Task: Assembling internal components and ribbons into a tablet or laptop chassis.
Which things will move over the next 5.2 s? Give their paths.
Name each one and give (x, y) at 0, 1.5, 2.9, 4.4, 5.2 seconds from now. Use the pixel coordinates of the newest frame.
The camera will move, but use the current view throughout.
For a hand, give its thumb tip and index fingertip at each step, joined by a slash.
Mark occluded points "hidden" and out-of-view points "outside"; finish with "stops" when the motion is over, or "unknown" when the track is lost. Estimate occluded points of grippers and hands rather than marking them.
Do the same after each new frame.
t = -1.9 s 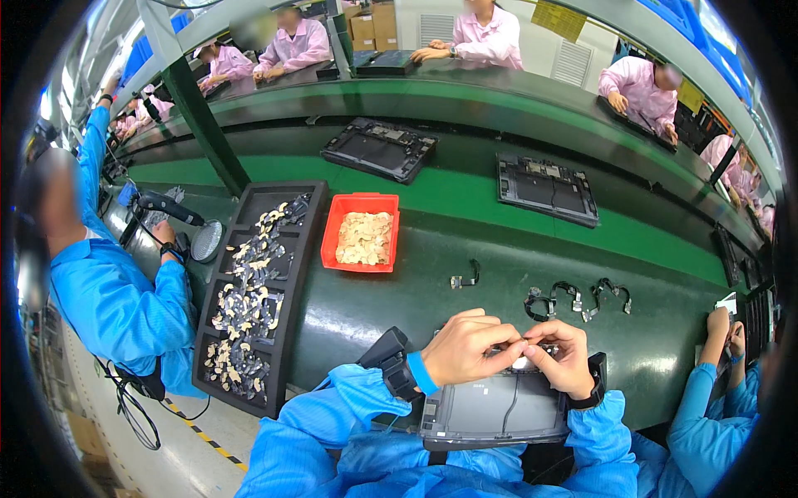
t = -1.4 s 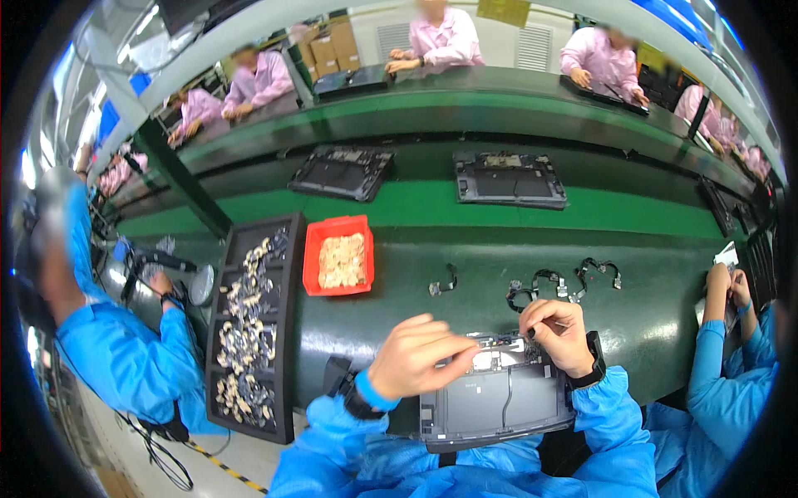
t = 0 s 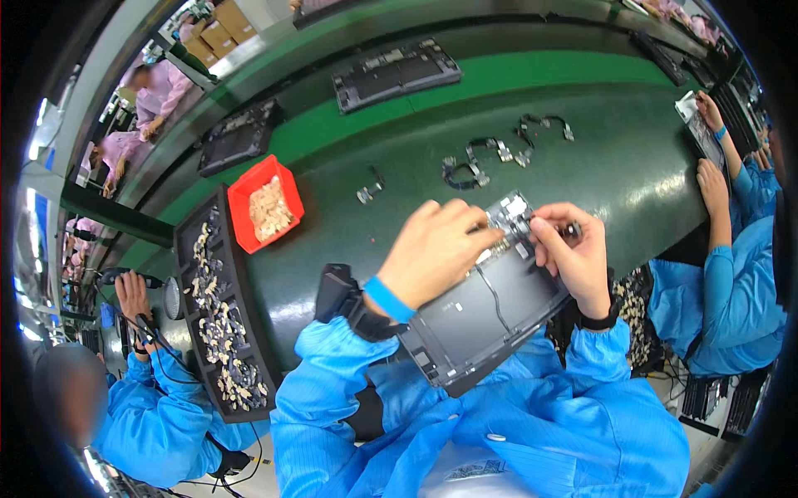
black flex ribbon cable: (564, 232) (547, 238) (547, 239) (542, 251) (541, 252)
left hand: (479, 252)/(495, 235) (492, 260)/(504, 246) (492, 262)/(503, 247) (481, 256)/(491, 249) (481, 260)/(494, 252)
right hand: (535, 224)/(531, 216) (522, 229)/(522, 229) (522, 228)/(523, 229) (517, 244)/(519, 242) (514, 245)/(517, 247)

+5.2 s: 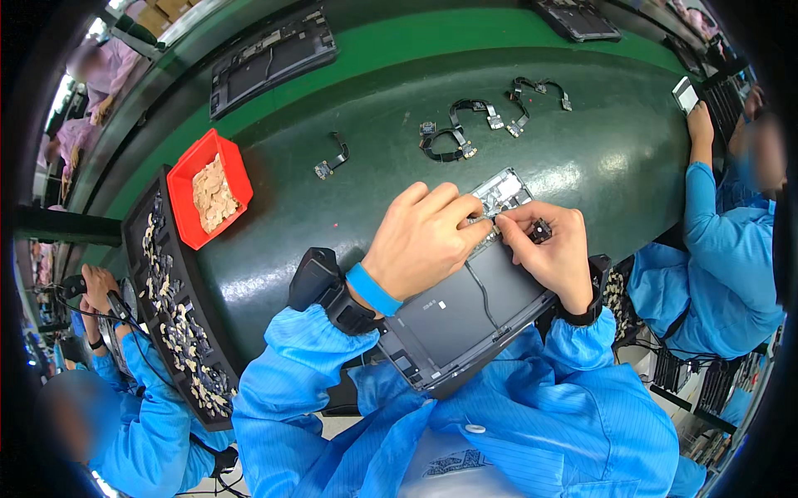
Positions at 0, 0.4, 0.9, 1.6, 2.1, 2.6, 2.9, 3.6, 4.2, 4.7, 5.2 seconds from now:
open gray tablet chassis: (464, 289) (461, 288) (466, 283) (477, 281) (479, 278) (480, 276) (480, 277) (476, 276) (468, 274) (523, 205) (405, 7)
black flex ribbon cable: (534, 230) (535, 224) (519, 221) (545, 220) (535, 222) (536, 219) (537, 219) hidden hidden hidden hidden
left hand: (462, 236)/(479, 228) (467, 233)/(480, 222) (459, 238)/(487, 222) (530, 242)/(532, 227) (525, 242)/(529, 231) (531, 238)/(533, 224) (533, 239)/(535, 225) (539, 262)/(534, 232) (531, 323)/(527, 230) (580, 381)/(622, 269) (550, 296)/(572, 253)
right hand: (502, 220)/(504, 222) (503, 216)/(504, 218) (533, 207)/(529, 213) (552, 197)/(537, 193) (565, 192)/(552, 186) (564, 194)/(553, 186) (563, 194)/(552, 187) (554, 202)/(545, 194) (542, 222)/(548, 222) (636, 153)/(620, 128) outside

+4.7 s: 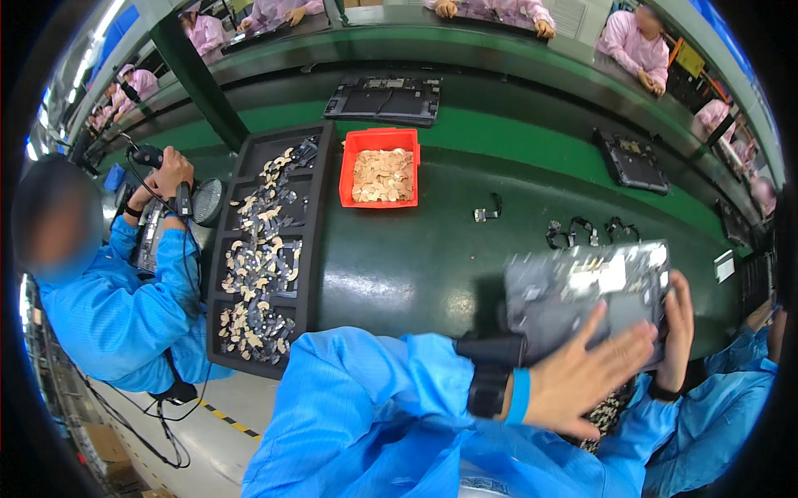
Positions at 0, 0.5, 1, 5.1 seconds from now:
open gray tablet chassis: (589, 305) (555, 125) stops
open gray tablet chassis: (384, 100) (384, 100) (371, 106) (506, 300)
left hand: (590, 438)/(646, 352) (572, 385)/(602, 355) (581, 376)/(592, 369) unknown
right hand: (670, 290)/(665, 272) (608, 125)/(606, 127) (411, 106)/(440, 120) (701, 261)/(702, 248)

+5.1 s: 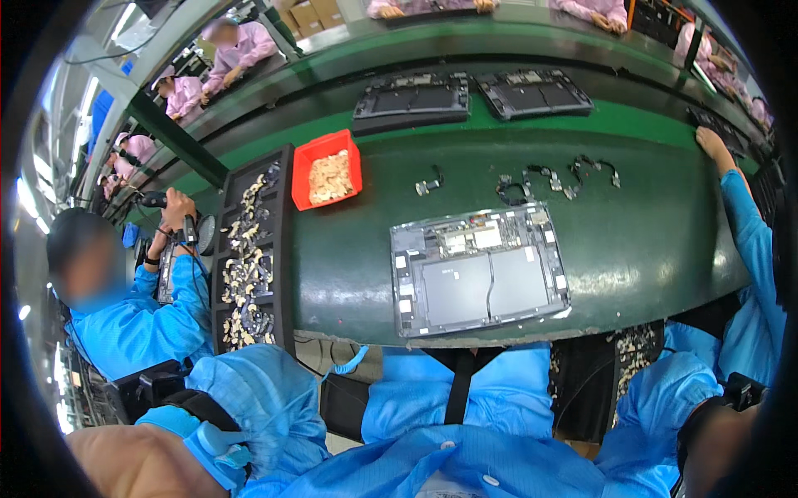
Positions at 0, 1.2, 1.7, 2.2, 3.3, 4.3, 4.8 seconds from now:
right hand: (703, 184)/(701, 169) (750, 276)/(751, 258) (737, 263)/(736, 245) (625, 204)/(620, 172) (617, 172)/(612, 161) (632, 185)/(630, 175) (545, 214)/(534, 196)

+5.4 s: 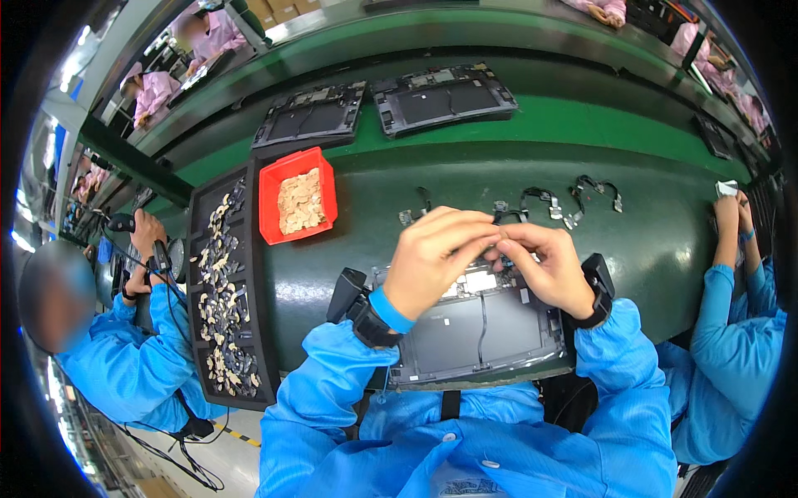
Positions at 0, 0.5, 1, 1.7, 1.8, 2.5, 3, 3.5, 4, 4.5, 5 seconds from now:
black flex ribbon cable: (501, 244) (509, 239) (510, 251) (503, 262) (497, 258) (505, 246) (510, 275) (503, 252) (509, 250) (519, 251) (530, 230)
left hand: (487, 240)/(490, 229) (493, 257)/(501, 230) (498, 262)/(499, 236) (493, 257)/(497, 245) (487, 246)/(489, 239) (375, 190)/(373, 186) (486, 267)/(496, 251) (480, 248)/(482, 233) (493, 257)/(491, 248) (399, 200)/(391, 199) (439, 207)/(423, 224)
right hand: (501, 246)/(487, 236) (513, 260)/(496, 244) (513, 259)/(504, 249) (510, 264)/(503, 258) (513, 260)/(506, 252) (513, 262)/(508, 253) (502, 281)/(490, 265) (511, 257)/(493, 242) (524, 254)/(511, 250) (533, 249)/(522, 250) (545, 234)/(535, 228)

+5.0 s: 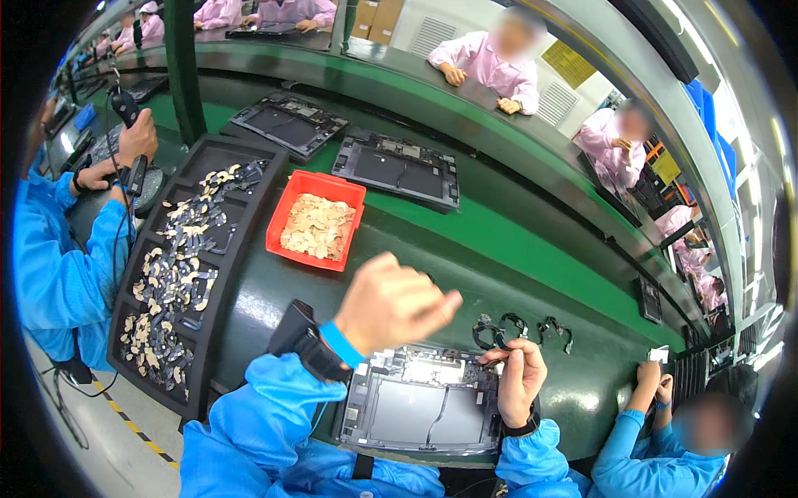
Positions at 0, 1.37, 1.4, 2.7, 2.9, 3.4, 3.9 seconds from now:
black flex ribbon cable: (500, 345) (493, 364) (494, 364) (493, 363) (490, 365) (488, 369) (480, 377)
left hand: (451, 302)/(430, 310) (470, 367)/(465, 361) (470, 361)/(468, 358) (449, 313)/(468, 257) (449, 313)/(470, 257) (449, 312)/(471, 259) (447, 312)/(461, 254)
right hand: (511, 352)/(505, 345) (513, 364)/(506, 363) (517, 362)/(510, 360) (506, 356)/(507, 344) (503, 357)/(501, 347) (500, 360)/(496, 357) (485, 375)/(481, 373)

